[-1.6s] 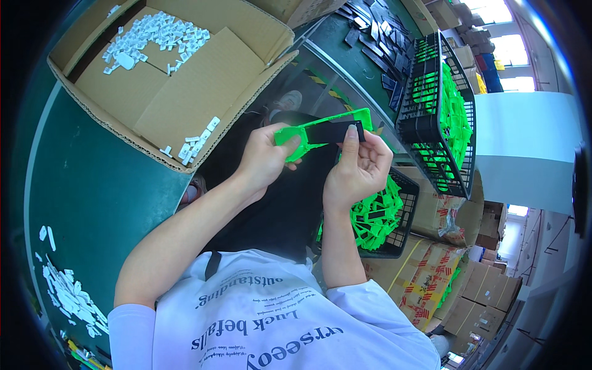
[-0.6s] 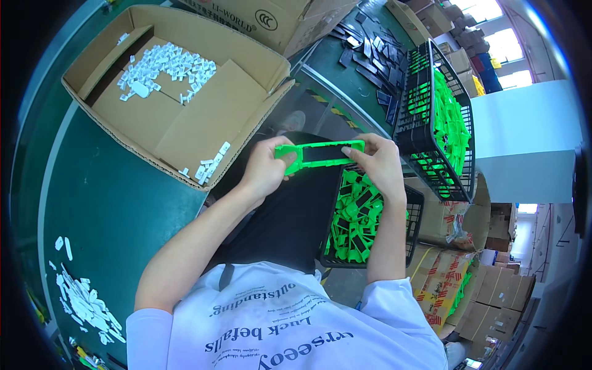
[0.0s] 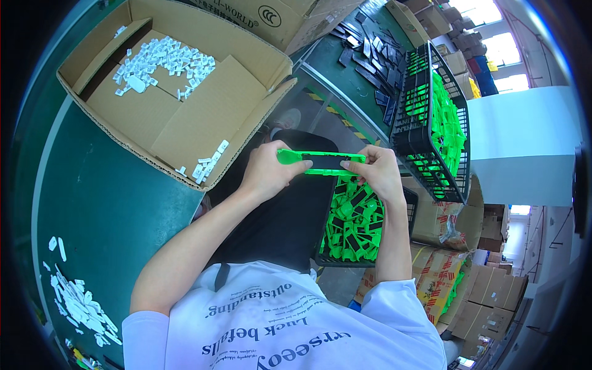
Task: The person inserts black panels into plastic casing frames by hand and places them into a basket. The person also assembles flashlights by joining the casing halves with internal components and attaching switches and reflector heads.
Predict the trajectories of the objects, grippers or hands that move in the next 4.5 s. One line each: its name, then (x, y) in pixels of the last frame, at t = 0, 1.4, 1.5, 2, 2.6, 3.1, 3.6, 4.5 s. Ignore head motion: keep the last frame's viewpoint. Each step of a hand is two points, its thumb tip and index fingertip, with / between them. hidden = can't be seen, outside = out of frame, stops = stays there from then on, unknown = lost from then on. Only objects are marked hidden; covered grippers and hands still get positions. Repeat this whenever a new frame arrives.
green plastic casing frame: (320, 163) (364, 184) (359, 199) hidden hidden hidden hidden hidden
black rectangular panel: (327, 163) (362, 192) hidden hidden hidden hidden hidden hidden
green plastic casing frame: hidden hidden hidden hidden hidden (464, 121) (304, 140) (301, 142)
left hand: (305, 166)/(293, 162) (316, 172)/(292, 139) (318, 173)/(297, 147) (303, 179)/(297, 167) (301, 185)/(296, 175) (306, 166)/(303, 166) (286, 134)/(298, 147) (290, 147)/(290, 147)
right hand: (343, 165)/(354, 166) (351, 202)/(345, 202) (345, 220)/(333, 224) (442, 140)/(441, 137) (417, 147)/(416, 143) (455, 116)/(456, 115) (307, 159)/(313, 149) (363, 111)/(377, 91)

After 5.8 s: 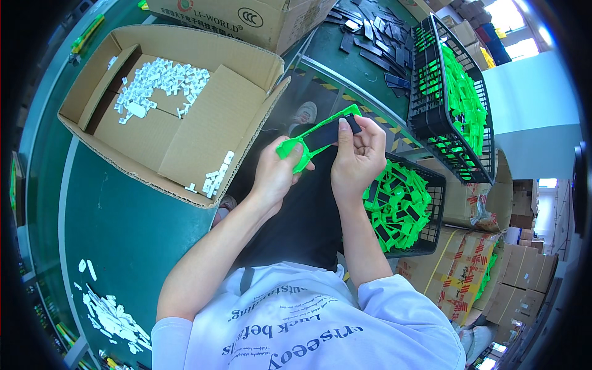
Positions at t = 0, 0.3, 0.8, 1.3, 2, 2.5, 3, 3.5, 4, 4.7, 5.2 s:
green plastic casing frame: (319, 138) (319, 137) (318, 137) (334, 155) (328, 160) (327, 157) hidden hidden hidden hidden hidden
black rectangular panel: (331, 133) (331, 133) (327, 133) (340, 154) (335, 159) (334, 156) hidden hidden hidden hidden hidden
green flashlight half with black panel: (86, 31) (86, 31) (86, 31) (86, 31) (86, 31) (86, 31) (86, 31) (86, 31) (86, 31) (80, 43) (67, 56)
yellow flashlight half with battery and reflector: (91, 35) (91, 35) (91, 35) (91, 35) (91, 35) (91, 35) (91, 35) (91, 35) (91, 35) (82, 45) (71, 56)
left hand: (302, 143)/(304, 152) (302, 142)/(303, 151) (301, 140)/(300, 149) (311, 155)/(308, 160) (313, 162)/(296, 164) (314, 157)/(292, 149) (356, 198)/(343, 193) (81, 55)/(83, 63) (67, 62)/(56, 60) (73, 72)/(64, 74) (67, 86)/(57, 95)
right hand: (342, 123)/(355, 119) (343, 123)/(355, 118) (349, 123)/(356, 116) (362, 149)/(367, 148) (354, 158)/(372, 161) (358, 158)/(365, 156) (367, 210)/(354, 213) (190, 267)/(191, 263) unknown

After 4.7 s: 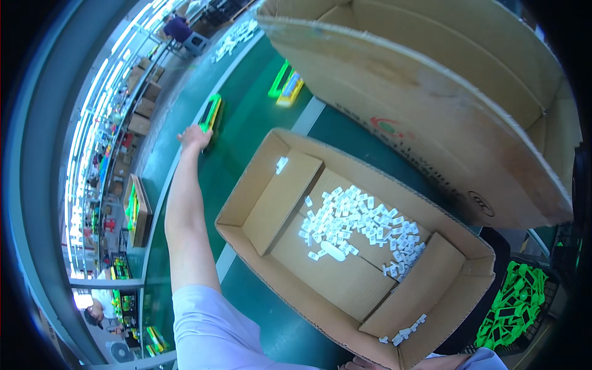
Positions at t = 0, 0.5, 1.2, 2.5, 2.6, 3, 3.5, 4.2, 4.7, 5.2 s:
green flashlight half with black panel: (211, 114) (199, 128) outside outside outside outside outside outside outside outside
yellow flashlight half with battery and reflector: (216, 117) (206, 130) outside outside outside outside stops
left hand: (209, 132)/(195, 130) (203, 147)/(191, 151) (235, 363)/(215, 347) outside/(294, 354) outside/(289, 355) outside/(286, 361) outside/(292, 360) outside/(310, 360) outside/(311, 355) outside/(324, 355)

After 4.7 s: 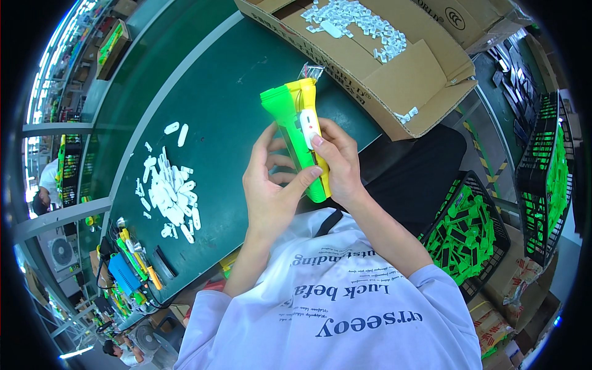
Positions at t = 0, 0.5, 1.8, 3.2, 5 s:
green flashlight half with black panel: (294, 142) (292, 147) (291, 147) (309, 133) (298, 149)
yellow flashlight half with battery and reflector: (314, 139) (312, 142) (309, 142) (291, 94) (279, 116)
left hand: (321, 170)/(280, 125) (315, 171)/(293, 135) (314, 173)/(288, 136) (174, 177)/(172, 172) (169, 210)/(159, 199)
right hand: (312, 137)/(301, 122) (315, 140)/(301, 125) (310, 142)/(299, 128) (299, 160)/(295, 131) (301, 178)/(303, 142)

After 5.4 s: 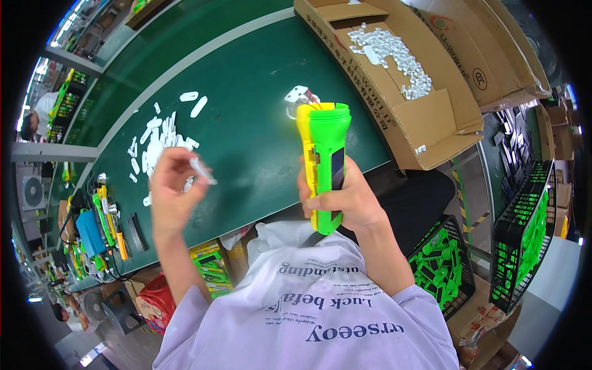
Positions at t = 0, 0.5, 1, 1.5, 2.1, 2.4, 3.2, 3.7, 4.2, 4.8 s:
green flashlight half with black panel: (330, 165) (333, 169) (334, 167) (334, 166) (318, 174) (322, 176) (326, 185) (368, 194) (471, 198) (470, 182)
yellow flashlight half with battery and reflector: (308, 165) (312, 165) (314, 161) (313, 154) (303, 145) (307, 149) (317, 155) (351, 200) (443, 227) (444, 216)
white oval side cover: (203, 170) (299, 172) (309, 164) (318, 164) hidden hidden hidden (360, 219) (453, 235) (454, 224)
left hand: (203, 177)/(191, 157) (297, 180)/(287, 154) (309, 175)/(304, 149) (324, 169)/(312, 153) (324, 159)/(307, 141) (324, 163)/(309, 143) (333, 178)/(306, 141) (381, 210)/(352, 134) (392, 76)/(399, 79) (448, 202)/(450, 194)
right hand: (306, 203)/(300, 159) (312, 209)/(302, 165) (310, 198)/(308, 151) (310, 197)/(309, 153) (294, 190)/(315, 171) (297, 191)/(318, 173) (298, 195)/(321, 171) (324, 235)/(320, 212) (441, 251)/(421, 232) (444, 243)/(421, 225)

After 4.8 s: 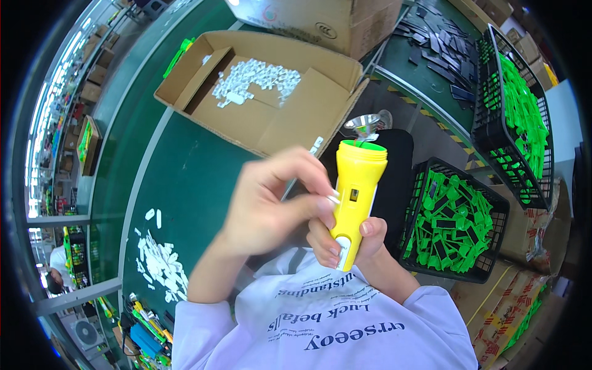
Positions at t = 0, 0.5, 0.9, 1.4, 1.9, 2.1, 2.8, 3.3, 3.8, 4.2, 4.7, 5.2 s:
green flashlight half with black panel: (365, 146) (353, 158) (320, 154) (288, 153) (285, 157) (283, 161) (278, 173) (272, 175) (227, 240) (147, 171) (110, 173) (109, 180)
yellow flashlight half with battery and reflector: (353, 202) (345, 208) (328, 210) (304, 201) (304, 194) (304, 192) (301, 197) (294, 197) (247, 250) (155, 174) (117, 176) (114, 182)
white oval side cover: (373, 202) (362, 213) (347, 206) (322, 190) (323, 189) (323, 190) (321, 196) (315, 197) (249, 243) (156, 175) hidden hidden
small white switch: (334, 196) (338, 211) (324, 204) (303, 197) (305, 199) (305, 202) (302, 209) (295, 210) hidden hidden hidden hidden
left hand: (328, 195)/(323, 188) (332, 217)/(325, 211) (329, 210)/(305, 147) (305, 201)/(274, 158) (304, 205)/(276, 164) (307, 202)/(273, 168) (305, 209)/(272, 182) (300, 210)/(263, 184) (235, 253)/(216, 216) (156, 181)/(154, 197) (117, 167)/(109, 175) (161, 89)/(160, 85)
right hand: (367, 228)/(332, 225) (349, 241)/(317, 230) (342, 235)/(305, 221) (306, 209)/(313, 179) (308, 210)/(314, 182) (309, 212)/(316, 183) (306, 218)/(314, 189) (303, 220)/(309, 187) (265, 237)/(242, 221) (257, 206)/(247, 189) (272, 212)/(267, 200) (274, 217)/(267, 206)

